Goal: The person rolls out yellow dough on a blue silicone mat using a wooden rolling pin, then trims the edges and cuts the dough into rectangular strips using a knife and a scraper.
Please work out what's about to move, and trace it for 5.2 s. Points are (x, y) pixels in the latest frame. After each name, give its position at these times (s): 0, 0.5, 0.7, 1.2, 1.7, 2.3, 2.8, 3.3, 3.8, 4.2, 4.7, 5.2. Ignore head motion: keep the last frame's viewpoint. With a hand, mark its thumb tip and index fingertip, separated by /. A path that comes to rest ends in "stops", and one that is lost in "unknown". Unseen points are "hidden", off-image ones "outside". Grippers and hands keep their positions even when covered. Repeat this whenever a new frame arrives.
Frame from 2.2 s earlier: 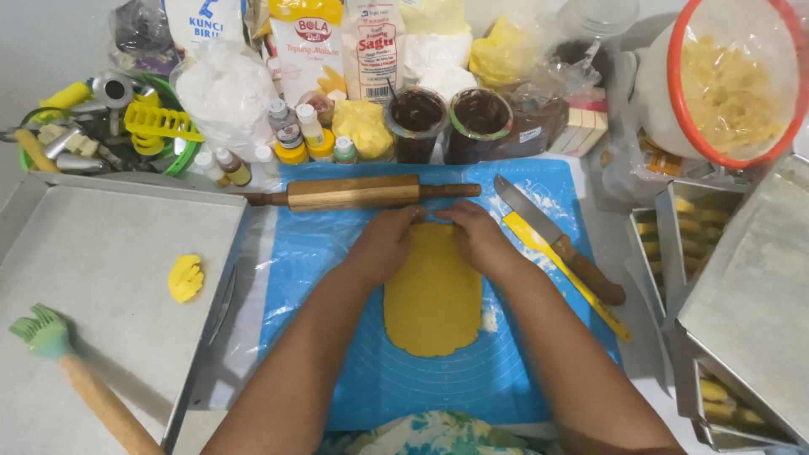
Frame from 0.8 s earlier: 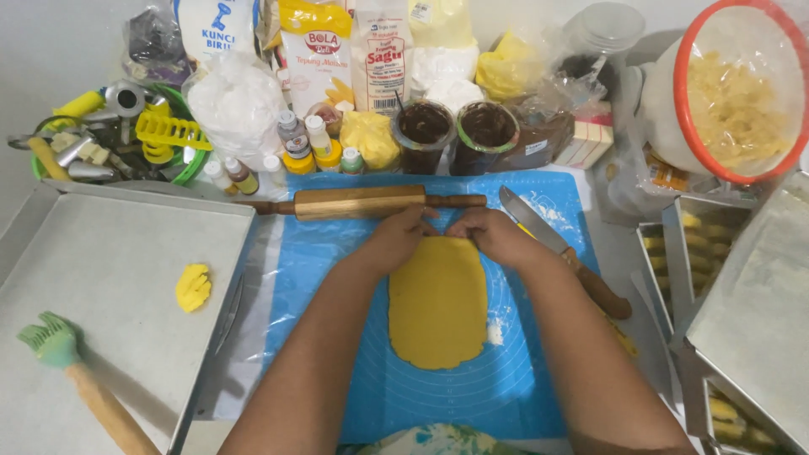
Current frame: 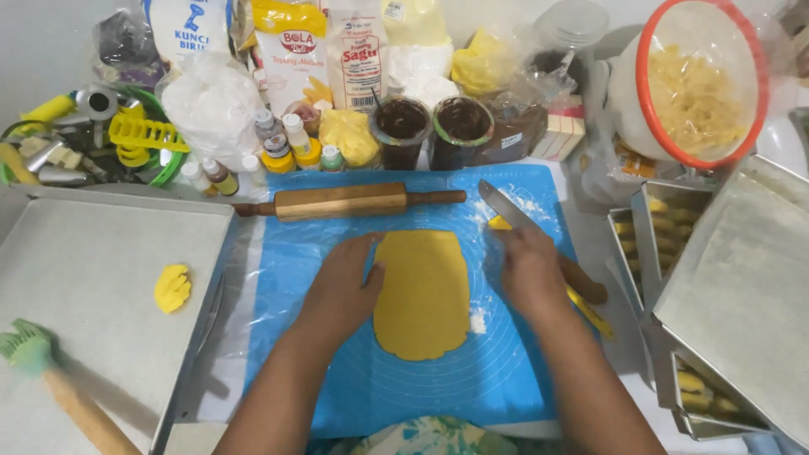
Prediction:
knife with wooden handle: (531, 231) (542, 246) (542, 246) (543, 249) (543, 249) (548, 250) (505, 316) (480, 320) (484, 329) (485, 329) (477, 328) (473, 327)
left hand: (380, 260)/(382, 233) (342, 284)/(343, 291) (371, 306)/(371, 287) (360, 274)/(356, 249) (338, 258)/(345, 234) (341, 260)/(350, 233) (350, 268)/(353, 235) (351, 269)/(354, 235) (353, 269)/(355, 236) (439, 363)/(459, 363) (477, 441)/(463, 437) (472, 444)/(475, 437)
right hand: (508, 252)/(494, 234) (552, 251)/(553, 232) (548, 252)/(551, 234) (512, 253)/(493, 229) (491, 252)/(522, 218) (558, 269)/(566, 242) (503, 350)/(506, 324) (478, 354)/(483, 315) (480, 353)/(482, 324) (484, 356)/(486, 324) (475, 353)/(480, 323) (471, 361)/(478, 316)

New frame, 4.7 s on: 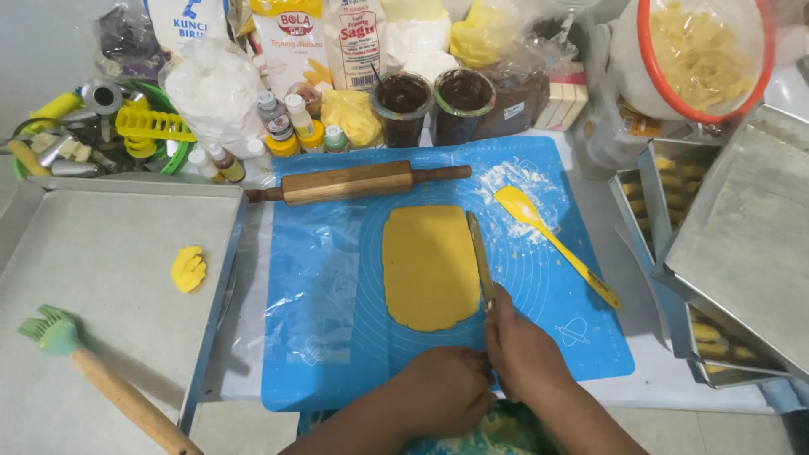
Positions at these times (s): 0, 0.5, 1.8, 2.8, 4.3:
knife with wooden handle: (488, 291) (484, 291) (373, 282) (526, 271) (479, 323)
left hand: (493, 401)/(479, 399) (489, 403)/(491, 398) (364, 287)/(364, 250) (370, 279)/(365, 250) (428, 382)/(428, 390)
right hand: (487, 317)/(490, 289) (484, 326)/(488, 283) (374, 335)/(374, 280) (526, 281)/(527, 273) (494, 332)/(486, 322)

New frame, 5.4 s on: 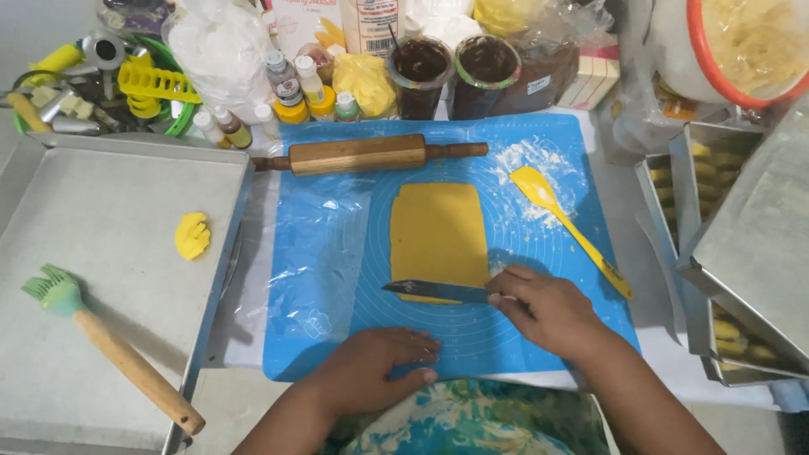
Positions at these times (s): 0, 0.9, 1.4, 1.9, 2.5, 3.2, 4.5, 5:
knife with wooden handle: (485, 296) (487, 294) (477, 294) (477, 294) (499, 296) (504, 189) (471, 181) (488, 169)
left hand: (432, 377)/(440, 358) (456, 382)/(473, 367) (456, 382)/(471, 369) (456, 382)/(471, 369) (456, 382)/(474, 365) (465, 355)/(481, 340) (400, 146)/(402, 160) (381, 137)/(392, 154)
right hand: (494, 300)/(488, 295) (496, 296)/(488, 286) (487, 294)/(484, 292) (486, 296)/(484, 292) (511, 298)/(507, 302) (509, 192)/(502, 189) (477, 180)/(462, 182) (504, 176)/(487, 167)

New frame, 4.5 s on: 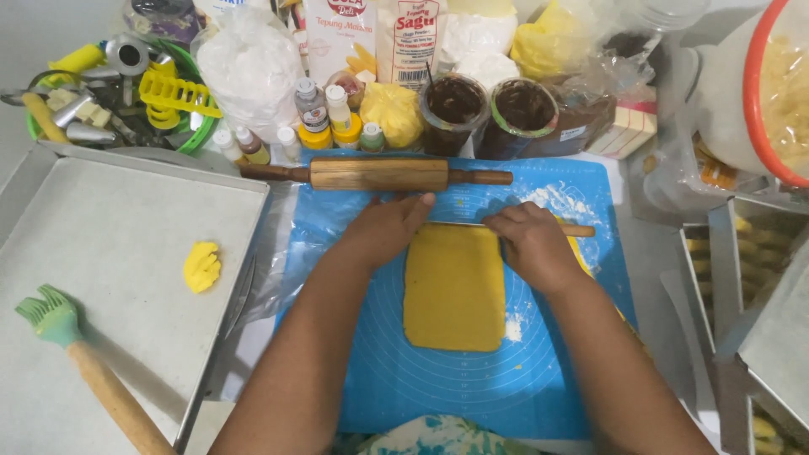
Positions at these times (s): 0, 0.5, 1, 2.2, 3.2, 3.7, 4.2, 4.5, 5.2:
knife with wooden handle: (493, 226) (512, 216) (580, 250) (579, 249) (505, 309) (519, 328) (511, 336) (524, 341) (441, 324)
left hand: (428, 192)/(425, 199) (409, 182)/(414, 192) (477, 266)/(453, 221) (530, 276)/(497, 227) (494, 280)/(488, 237) (493, 280)/(488, 235) (494, 280)/(489, 235) (495, 277)/(492, 235) (390, 274)/(400, 252)
right hand: (500, 226)/(483, 226) (528, 225)/(511, 214) (588, 262)/(585, 243) (587, 262)/(582, 247) (505, 327)/(507, 295) (518, 336)/(518, 308) (508, 346)/(506, 319) (524, 344)/(519, 317) (439, 331)/(437, 291)

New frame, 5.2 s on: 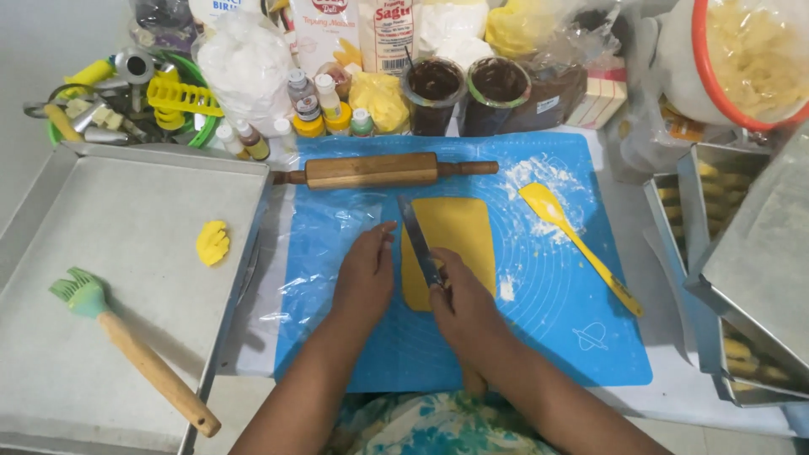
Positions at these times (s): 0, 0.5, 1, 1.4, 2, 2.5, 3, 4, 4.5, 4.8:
knife with wooden handle: (436, 281) (430, 280) (381, 292) (391, 295) (403, 295) (405, 297) (411, 298) (397, 304) (408, 295) (410, 290)
left hand: (387, 241)/(395, 222) (395, 245)/(391, 227) (379, 252)/(381, 253) (395, 265)/(392, 264) (409, 264)/(403, 252) (409, 272)/(401, 259) (412, 277)/(403, 253) (386, 259)/(388, 262) (389, 265)/(386, 229) (389, 266)/(383, 230)
right hand: (434, 286)/(430, 252) (429, 287)/(423, 253) (406, 296)/(399, 271) (501, 237)/(498, 223) (503, 236)/(496, 226) (505, 236)/(496, 226) (505, 236)/(496, 226) (373, 350)/(397, 273) (398, 327)/(412, 272) (397, 326)/(409, 264)

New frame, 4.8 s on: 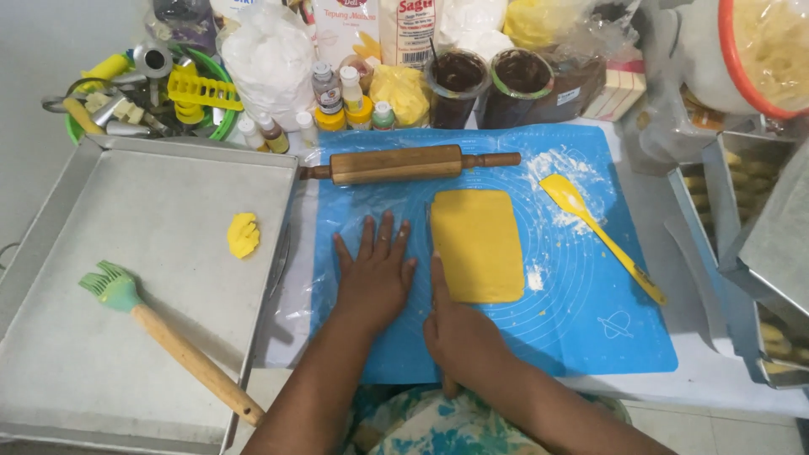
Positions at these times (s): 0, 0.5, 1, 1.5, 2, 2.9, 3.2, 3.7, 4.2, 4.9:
knife with wooden handle: (437, 281) (438, 282) (438, 282) (549, 241) (572, 276) (563, 250) (575, 215) (560, 222) (547, 182) (537, 246)
left hand: (414, 258)/(406, 222) (414, 259)/(406, 223) (413, 258)/(405, 222) (406, 252)/(401, 227) (462, 285)/(423, 239) (442, 243)/(422, 216) (403, 227)/(412, 209) (453, 220)/(428, 198) (396, 192)/(406, 180) (514, 260)/(504, 248)
right hand: (426, 316)/(436, 255) (428, 323)/(438, 259) (429, 325)/(439, 259) (536, 271)/(544, 228) (572, 294)/(566, 281) (564, 265)/(559, 264) (588, 229)/(578, 219) (572, 232)/(562, 219) (556, 191)/(551, 179) (536, 251)/(538, 259)

